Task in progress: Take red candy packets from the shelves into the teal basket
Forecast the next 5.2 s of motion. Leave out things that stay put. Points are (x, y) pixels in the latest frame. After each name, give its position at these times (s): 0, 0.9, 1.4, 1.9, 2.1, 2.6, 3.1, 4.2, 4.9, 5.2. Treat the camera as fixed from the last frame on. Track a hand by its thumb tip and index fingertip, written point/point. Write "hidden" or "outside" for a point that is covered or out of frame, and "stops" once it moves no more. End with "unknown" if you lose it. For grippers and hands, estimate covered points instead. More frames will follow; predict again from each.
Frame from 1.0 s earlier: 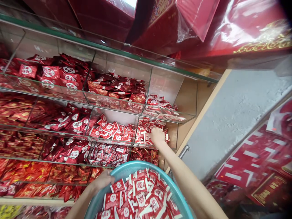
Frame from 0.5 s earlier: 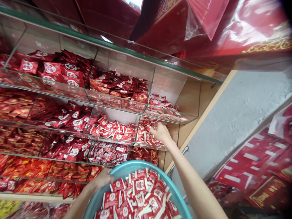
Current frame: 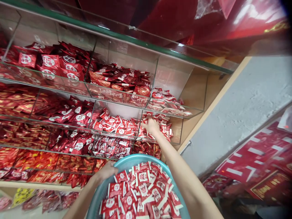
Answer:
teal plastic basket: (138, 193) (140, 207) (142, 209) (141, 211) (140, 211) (140, 204) (141, 195) (140, 191) (141, 195) (141, 202)
handful of red-and-white candy packets: (146, 122) (148, 124) (160, 147) (152, 212) outside hidden hidden hidden hidden hidden
handful of red-and-white candy packets: hidden hidden hidden hidden hidden hidden hidden (161, 122) (156, 124) (161, 131)
right hand: (142, 123)/(148, 119) (143, 127)/(147, 123) (158, 153)/(158, 144) outside/(151, 206) (164, 215)/(160, 203) outside/(163, 199) (164, 131)/(166, 128) (160, 127)/(160, 119) (158, 129)/(154, 123) (159, 137)/(161, 131)

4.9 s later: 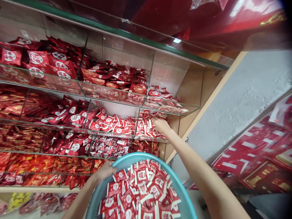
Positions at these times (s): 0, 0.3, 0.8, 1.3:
teal plastic basket: (141, 193) (140, 200) (139, 202) (139, 202)
handful of red-and-white candy packets: (154, 122) (159, 129) (152, 195) (150, 200)
right hand: (155, 127)/(151, 121) (157, 135)/(158, 129) (156, 207)/(151, 189) (153, 178)/(154, 166)

